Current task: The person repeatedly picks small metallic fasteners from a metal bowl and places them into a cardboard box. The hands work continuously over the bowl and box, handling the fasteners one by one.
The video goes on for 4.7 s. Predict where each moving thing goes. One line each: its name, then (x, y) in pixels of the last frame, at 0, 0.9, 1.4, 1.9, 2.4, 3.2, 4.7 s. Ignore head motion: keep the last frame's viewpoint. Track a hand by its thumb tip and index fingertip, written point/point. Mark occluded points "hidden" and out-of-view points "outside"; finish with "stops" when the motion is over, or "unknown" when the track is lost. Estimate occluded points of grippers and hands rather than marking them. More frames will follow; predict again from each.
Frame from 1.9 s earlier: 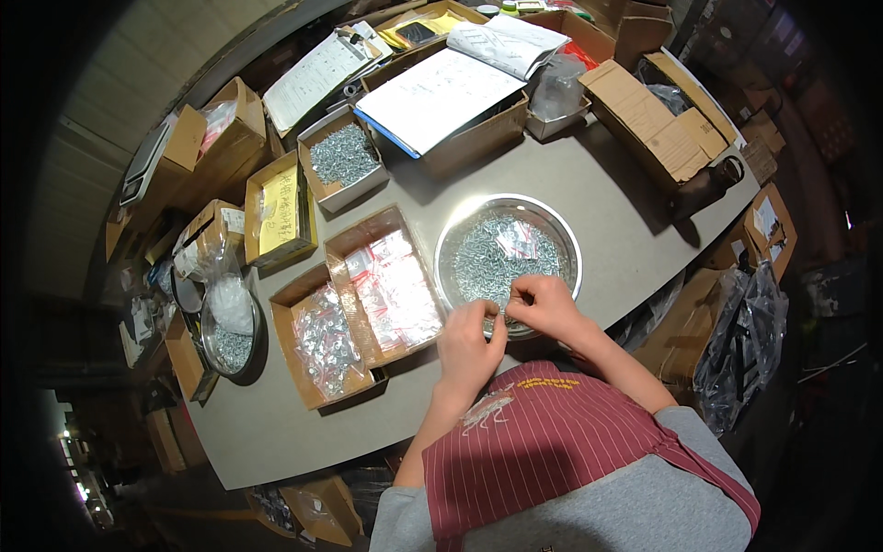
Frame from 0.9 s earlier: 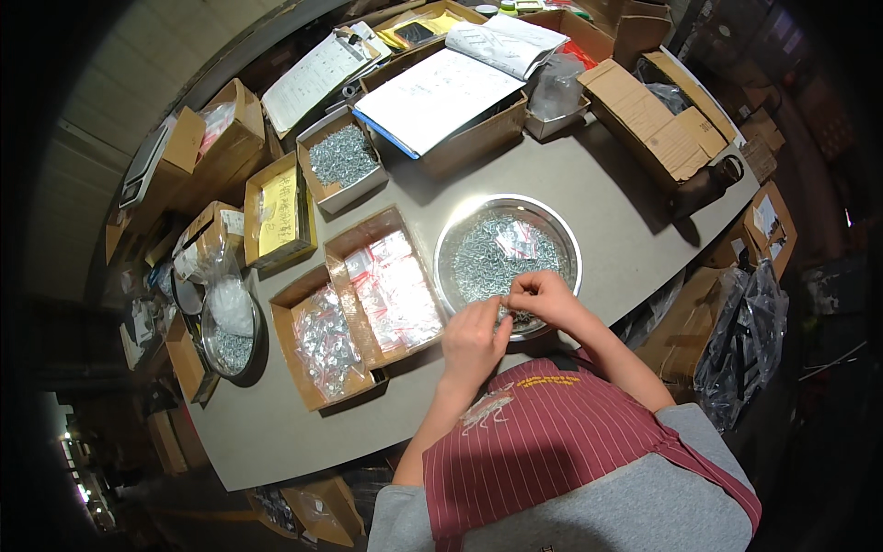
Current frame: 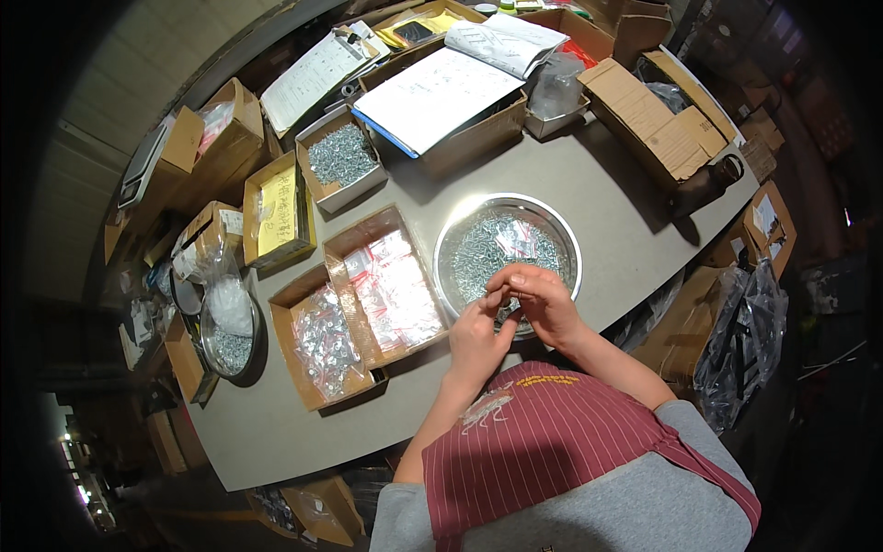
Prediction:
small clear zip bag: (506, 309) (485, 304) (489, 307) (491, 315) (501, 309) (495, 329) hidden
left hand: (512, 318)/(506, 301) (494, 302)/(481, 287) (499, 307)/(486, 290) (495, 312)/(490, 288) (494, 311)/(489, 287) (491, 317)/(485, 317) (436, 307)/(423, 288)
right hand: (515, 277)/(492, 287) (519, 316)/(518, 308) (512, 290)/(513, 288) (502, 312)/(500, 301) (506, 287)/(508, 285) (498, 318)/(498, 312) (516, 248)/(496, 243)

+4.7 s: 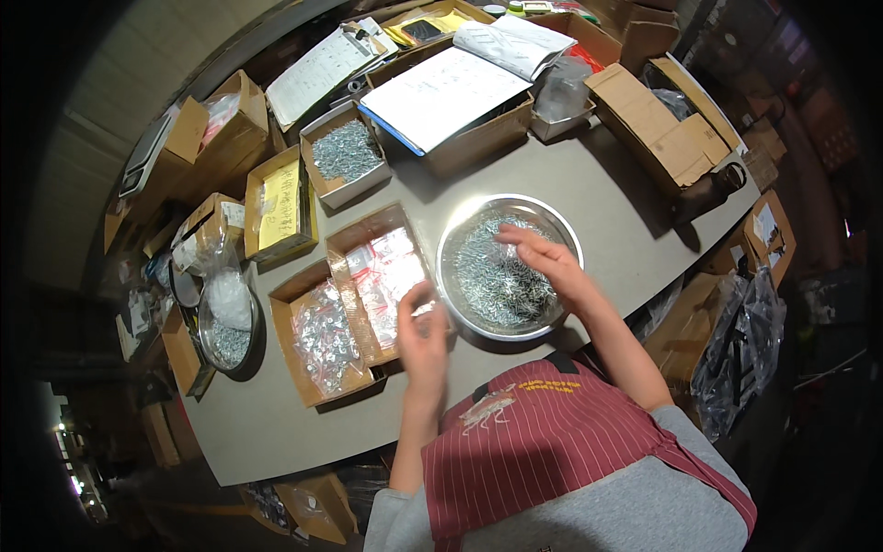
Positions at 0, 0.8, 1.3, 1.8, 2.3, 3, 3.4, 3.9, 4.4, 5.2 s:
small clear zip bag: (513, 254) (497, 316) (501, 320) (501, 333) (501, 318) (486, 312) stops
left hand: (438, 306)/(425, 287) (488, 310)/(482, 297) (495, 314)/(488, 314) (499, 319)/(502, 332) (495, 324)/(491, 315) (495, 316)/(481, 301) stops
right hand: (519, 249)/(499, 243) (503, 316)/(502, 310) (508, 321)/(507, 318) (506, 327)/(516, 335) (507, 312)/(515, 306) (522, 308)/(527, 300) (509, 308)/(518, 304) (520, 265)/(511, 283) (515, 267)/(521, 284) (518, 286)/(506, 287)

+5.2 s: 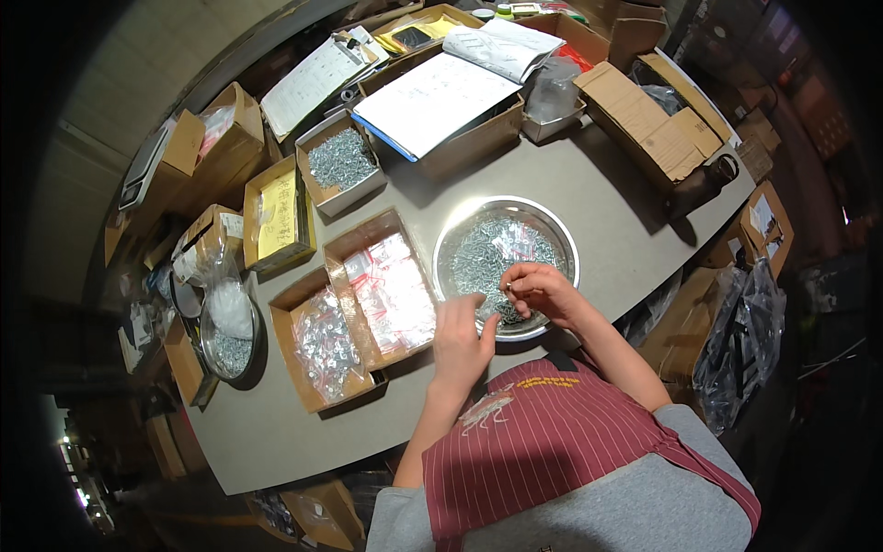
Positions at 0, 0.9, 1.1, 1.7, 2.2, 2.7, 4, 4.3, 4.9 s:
small clear zip bag: (487, 308) (491, 308) (490, 308) (482, 308) (477, 299) (499, 312) (449, 303) (443, 317) (325, 352)
left hand: (494, 317)/(482, 300) (499, 316)/(474, 278) (499, 313)/(470, 276) (485, 314)/(465, 274) (479, 311)/(464, 277) (490, 305)/(486, 302) (450, 297)/(450, 300) (439, 303)/(440, 307) (324, 353)/(310, 344)
right hand: (514, 286)/(503, 288) (505, 276)/(489, 269) (504, 280)/(487, 270) (489, 305)/(488, 286) (509, 285)/(510, 280) (505, 301)/(502, 287) (520, 257)/(524, 236) (523, 253)/(528, 247) (515, 254)/(519, 258)

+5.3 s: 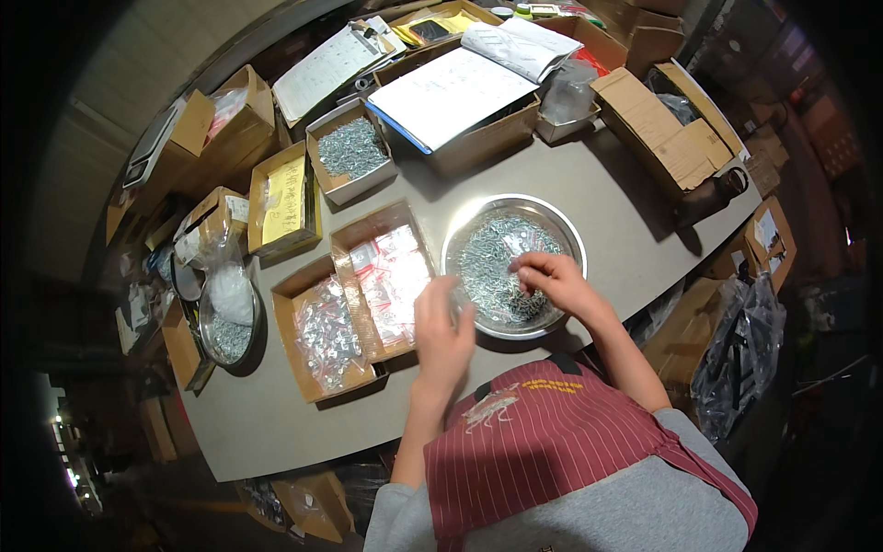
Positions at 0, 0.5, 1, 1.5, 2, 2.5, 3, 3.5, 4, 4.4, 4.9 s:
small clear zip bag: (510, 280) (499, 314) (507, 324) (502, 324) (507, 309) (487, 306) (484, 303) (490, 303) (492, 303) (492, 303) (504, 306)
left hand: (468, 305)/(457, 283) (490, 305)/(487, 288) (509, 318)/(501, 324) (504, 324)/(494, 331) (505, 320)/(502, 295) (495, 312)/(483, 291) (489, 309)/(480, 291) (496, 308)/(487, 290) (497, 308)/(488, 290) (498, 309)/(490, 291) (506, 313)/(499, 291)
right hand: (521, 274)/(514, 273) (514, 315)/(517, 317) (513, 330)/(523, 332) (511, 316)/(518, 319) (512, 309)/(519, 312) (530, 310)/(534, 295) (524, 295)/(524, 294) (530, 262)/(517, 276) (528, 281)/(520, 276) (536, 276)/(524, 269) (527, 295)/(513, 283)

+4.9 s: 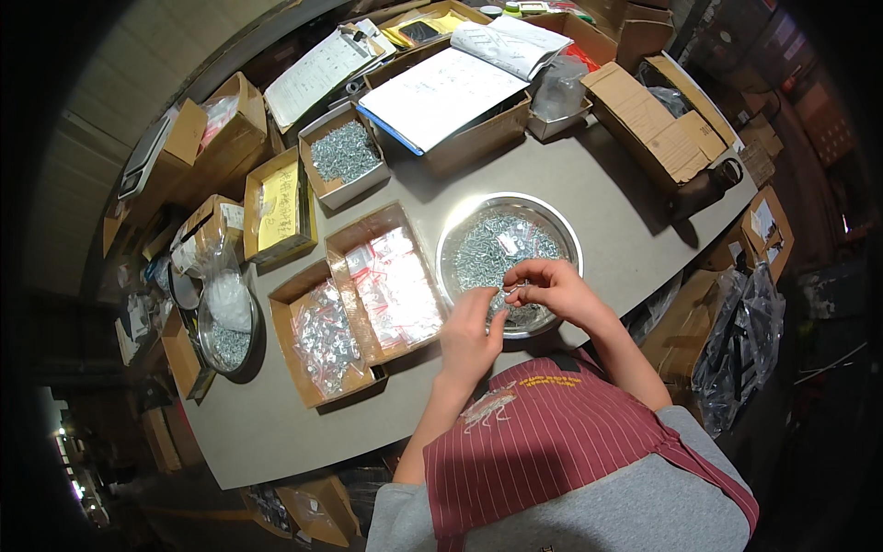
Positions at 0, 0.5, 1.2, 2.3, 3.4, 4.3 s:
left hand: (502, 312)/(494, 291) (506, 314)/(498, 291) (504, 303)/(498, 290) (491, 299)/(494, 303) (486, 295)/(471, 278) (496, 286)/(489, 269)
right hand: (522, 294)/(508, 282) (527, 300)/(508, 286) (517, 285)/(515, 281) (512, 299)/(518, 308) (495, 293)/(498, 283) (512, 298)/(513, 294)

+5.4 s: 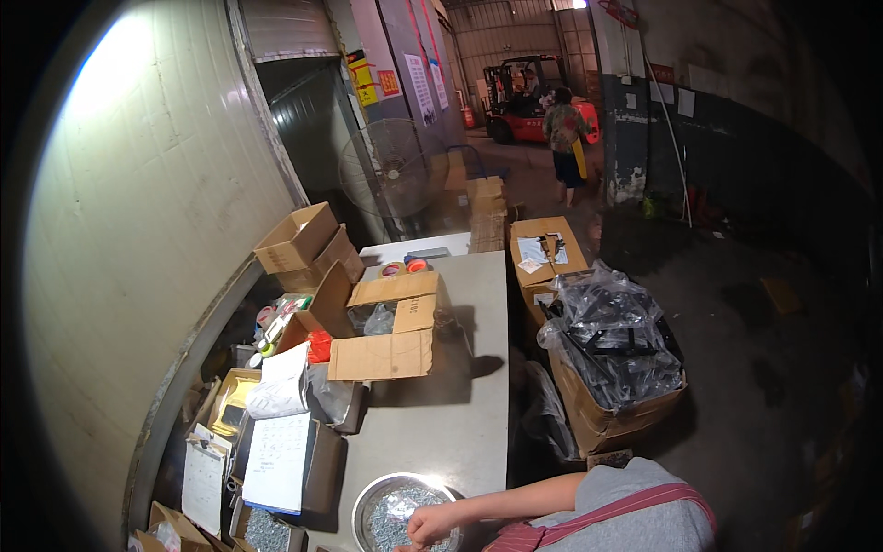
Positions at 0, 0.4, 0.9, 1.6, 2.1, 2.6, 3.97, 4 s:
left hand: (415, 545)/outside (419, 545)/(402, 543) (421, 545)/(404, 539) outside/(398, 551) outside outside (429, 549)/(414, 540) (430, 550)/(414, 540)
right hand: (413, 546)/(426, 543) (416, 541)/(422, 533) (411, 539)/(422, 534) (440, 544)/(435, 541) (415, 515)/(413, 526) (407, 512)/(409, 526) (421, 531)/(423, 528) (422, 531)/(423, 528)

